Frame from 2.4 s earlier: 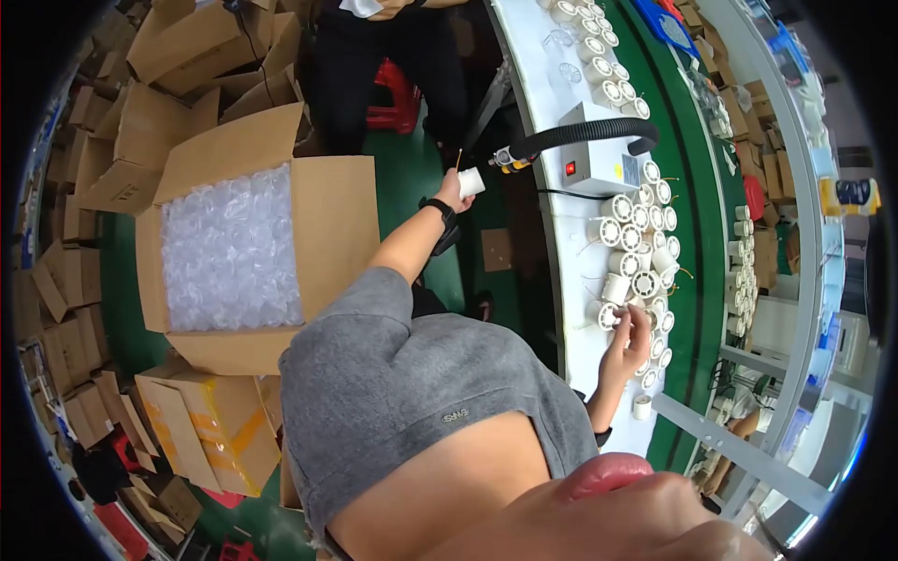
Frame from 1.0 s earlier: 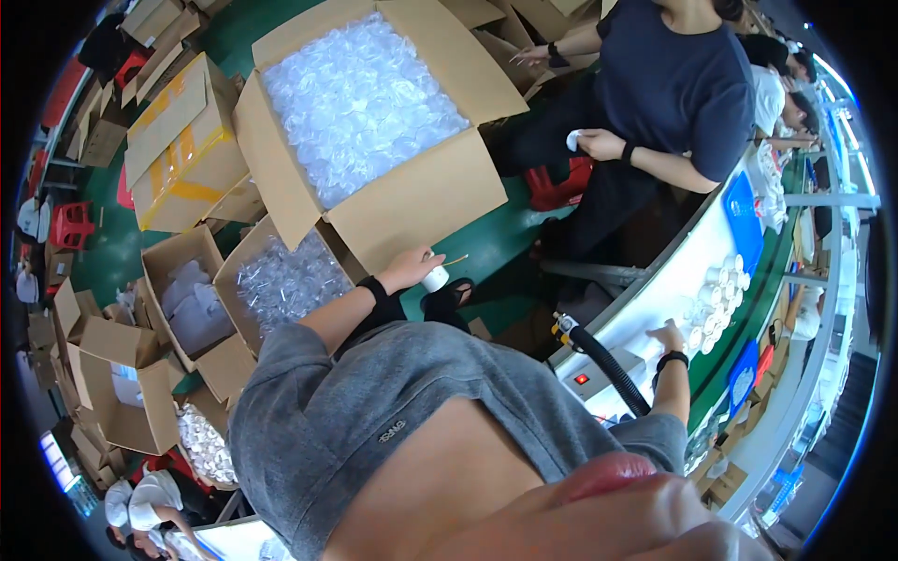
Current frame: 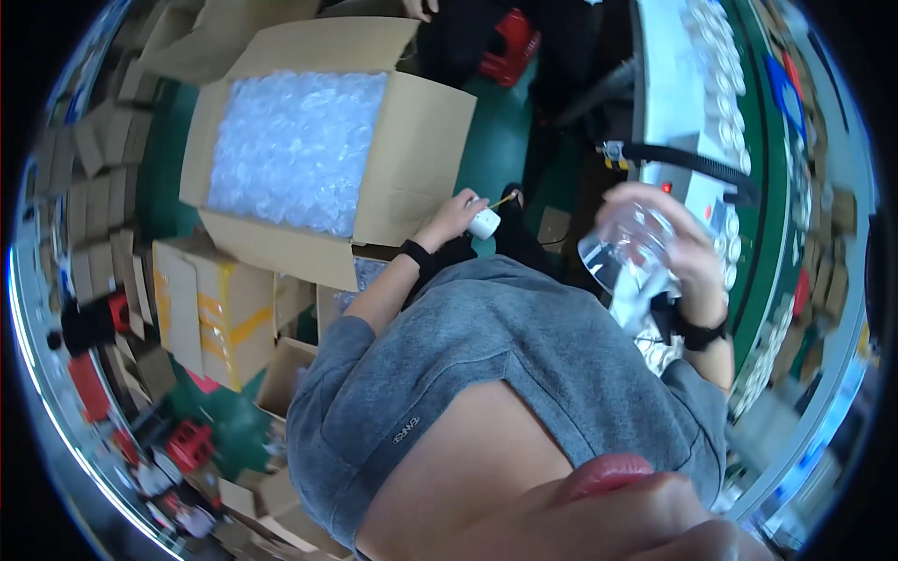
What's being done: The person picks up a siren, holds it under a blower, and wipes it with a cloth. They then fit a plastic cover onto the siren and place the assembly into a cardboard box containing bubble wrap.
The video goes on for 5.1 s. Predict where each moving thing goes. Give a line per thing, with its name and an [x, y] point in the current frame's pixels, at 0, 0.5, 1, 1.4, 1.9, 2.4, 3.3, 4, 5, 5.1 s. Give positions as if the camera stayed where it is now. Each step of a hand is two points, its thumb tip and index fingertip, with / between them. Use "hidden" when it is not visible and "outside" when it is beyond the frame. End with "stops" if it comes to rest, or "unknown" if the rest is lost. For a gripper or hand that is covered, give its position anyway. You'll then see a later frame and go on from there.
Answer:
white cylindrical siren: [484, 223] [456, 247] [456, 235] [514, 183] [563, 192] [565, 201] [584, 231] [669, 210] [726, 206] [726, 206]
clear plastic cover: [624, 250] [570, 165] [560, 166] [605, 204] [595, 211] [602, 220] [589, 236] [673, 211] [727, 204] [727, 204]
left hand: [486, 202]/[479, 207] [462, 226]/[454, 231] [456, 209]/[449, 217] [515, 173]/[509, 162] [558, 171]/[563, 168] [546, 159]/[566, 170] [550, 208]/[587, 184] [528, 148]/[556, 161] [564, 157]/[564, 162] [564, 158]/[564, 164]
right hand: [677, 257]/[610, 191] [581, 166]/[561, 152] [577, 160]/[557, 153] [621, 196]/[613, 175] [579, 230]/[599, 181] [590, 242]/[606, 188] [569, 259]/[596, 207] [673, 225]/[692, 187] [734, 188]/[742, 176] [742, 170]/[755, 160]

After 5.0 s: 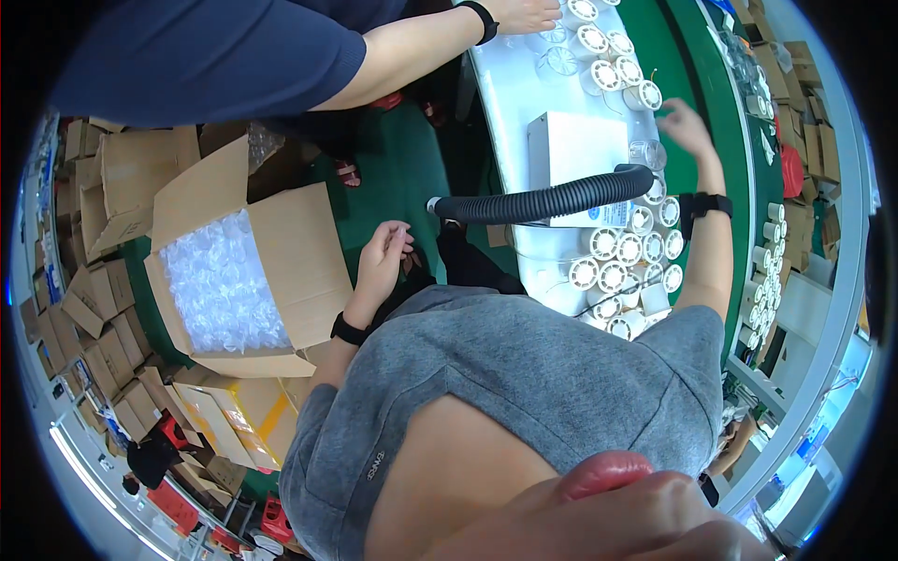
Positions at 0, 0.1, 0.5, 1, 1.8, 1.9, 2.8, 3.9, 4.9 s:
white cylindrical siren: [644, 95] [644, 95] [737, 117] [443, 278] [440, 208] [432, 204] [380, 248] [345, 309] [351, 340]
clear plastic cover: hidden hidden hidden hidden hidden hidden [766, 197] [432, 254] [362, 352]
left hand: [399, 230]/[407, 228] [400, 231]/[408, 230] [394, 234]/[403, 227] [421, 242]/[456, 246] [427, 184]/[441, 200] [414, 180]/[431, 193] [364, 230]/[384, 234] [330, 295]/[345, 288] [331, 309]/[355, 298]
right hand: [655, 124]/[663, 102] [658, 97]/[673, 75] [756, 122]/[733, 95] [469, 251]/[419, 274] [708, 308]/[685, 268] [760, 248]/[743, 208] [792, 201]/[727, 138] [451, 231]/[444, 224] [383, 345]/[368, 303]

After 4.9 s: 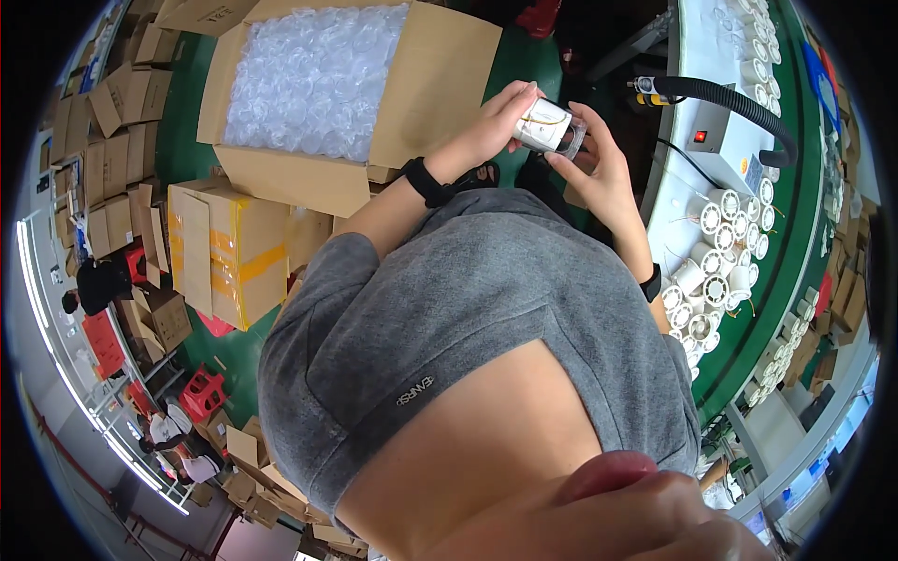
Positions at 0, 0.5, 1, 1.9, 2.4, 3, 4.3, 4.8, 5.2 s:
white cylindrical siren: hidden hidden hidden [752, 175] [807, 189] [807, 113] stops
clear plastic cover: hidden hidden hidden [754, 174] [807, 189] [807, 113] stops
white cylindrical siren: [542, 125] [551, 128] [556, 133] [844, 140] [854, 168] [806, 93] stops
clear plastic cover: [564, 135] [560, 133] [560, 137] [844, 140] [855, 167] [806, 93] stops
white cylindrical siren: hidden hidden hidden [762, 109] [762, 109] [766, 112] [511, 102] [568, 110] [584, 98]
clear plastic cover: hidden hidden hidden hidden hidden hidden [729, 46] hidden [757, 295]
left hand: [526, 91]/[545, 102] [521, 83]/[555, 98] [498, 97]/[571, 68] [588, 78]/[587, 87] [561, 84]/[555, 86] [577, 88]/[567, 86] [483, 82]/[517, 86] [561, 81]/[571, 107] [575, 78]/[585, 92]
right hand: [554, 160]/[572, 106] [551, 165]/[573, 106] [546, 167]/[576, 106] [767, 150]/[781, 161] [802, 179]/[810, 198] [759, 119]/[773, 112] [720, 45]/[741, 60] unknown

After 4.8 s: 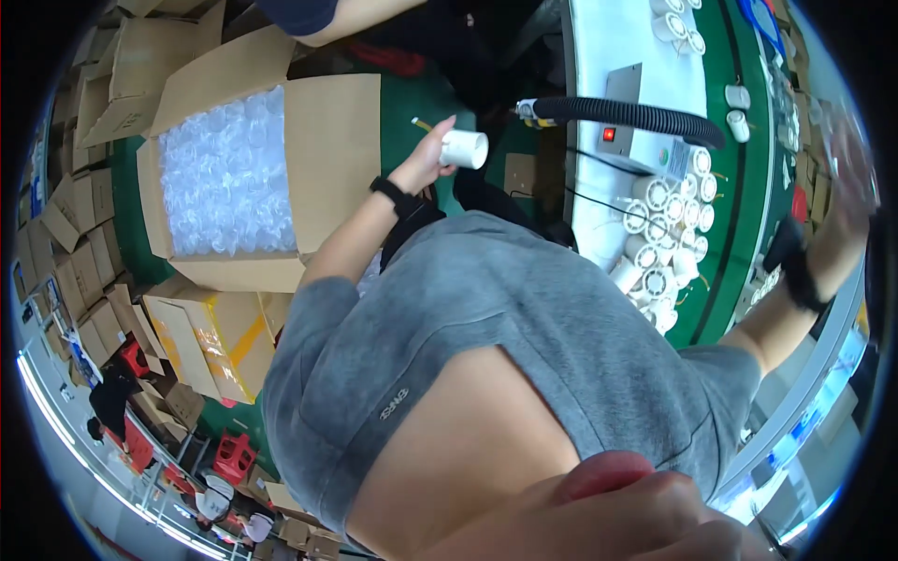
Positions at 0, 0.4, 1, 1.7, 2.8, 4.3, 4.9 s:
white cylindrical siren: [464, 149] [486, 117] [429, 138] [388, 165] [430, 198] [763, 137] hidden
clear plastic cover: [839, 144] [671, 328] [510, 132] [490, 151] [448, 200] [763, 139] hidden
left hand: [451, 119]/[467, 143] [474, 98]/[487, 109] [407, 120]/[426, 123] [379, 153]/[378, 148] [398, 163]/[440, 169] [385, 139]/[394, 145] [438, 160]/[427, 157]

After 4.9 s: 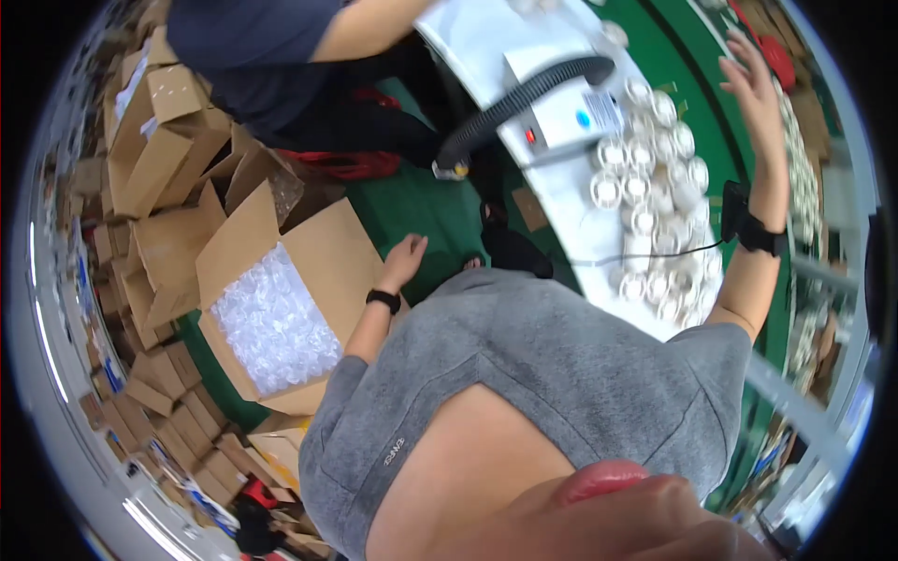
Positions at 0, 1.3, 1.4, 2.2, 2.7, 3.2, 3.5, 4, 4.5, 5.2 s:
white cylindrical siren: hidden [618, 256] [614, 249] [621, 231] stops
white cylindrical siren: hidden [708, 363] [708, 363] [701, 351] [719, 343] [709, 348] [710, 338] [703, 326] [708, 343] [709, 345]
white cylindrical siren: hidden [699, 284] [699, 284] [699, 284] [699, 284] [699, 284] [696, 273] [721, 267] [721, 223] [712, 264]
left hand: [426, 239]/[420, 240] [610, 257]/[601, 218] [609, 249]/[595, 210] [603, 239]/[606, 198] [574, 228]/[573, 192] [651, 273]/[666, 249] [693, 287]/[703, 261] [719, 283]/[727, 251] [718, 228]/[738, 208] [701, 269]/[722, 254]
right hand: [725, 60]/[729, 35] [712, 394]/[711, 394] [714, 390]/[712, 391] [712, 351]/[714, 367] [734, 348]/[723, 339] [708, 340]/[723, 345] [704, 336]/[722, 335] [681, 331]/[706, 317] [699, 350]/[719, 346] [673, 357]/[672, 353]

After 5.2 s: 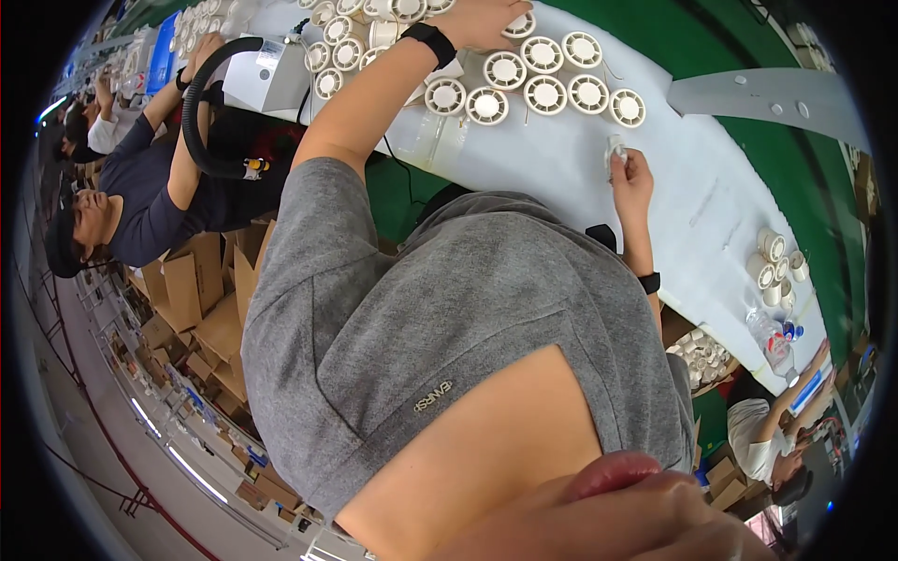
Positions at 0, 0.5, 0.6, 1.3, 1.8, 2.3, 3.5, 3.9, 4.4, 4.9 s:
white cylindrical siren: [516, 21] [559, 90] [557, 121] [550, 176] [525, 8] [521, 15] hidden hidden hidden hidden
white cylindrical siren: [588, 93] [588, 93] [588, 93] [588, 93] [588, 93] [591, 95] [590, 204] [605, 101] [566, 67] [588, 95]
crumpled white cloth: [615, 154] [659, 167] [611, 174] [617, 153] [653, 212] [623, 157] [652, 212] [704, 225] [668, 218] [668, 218]
left hand: [510, 38]/[524, 1] [543, 97]/[574, 42] [541, 120]/[578, 79] [557, 189]/[590, 115] [529, 21]/outside [576, 106]/[587, 66] [581, 210]/[634, 163] [598, 111]/[621, 69] [573, 80]/[559, 41] [714, 196]/[730, 170]
right hand: [611, 156]/[614, 153] [672, 167]/[674, 148] [630, 168]/[638, 144] [623, 158]/[625, 150] [662, 205]/[657, 200] [622, 149]/[618, 151] [653, 222]/[657, 216] [681, 227]/[691, 225] [756, 260]/[778, 276] [750, 244]/[779, 241]

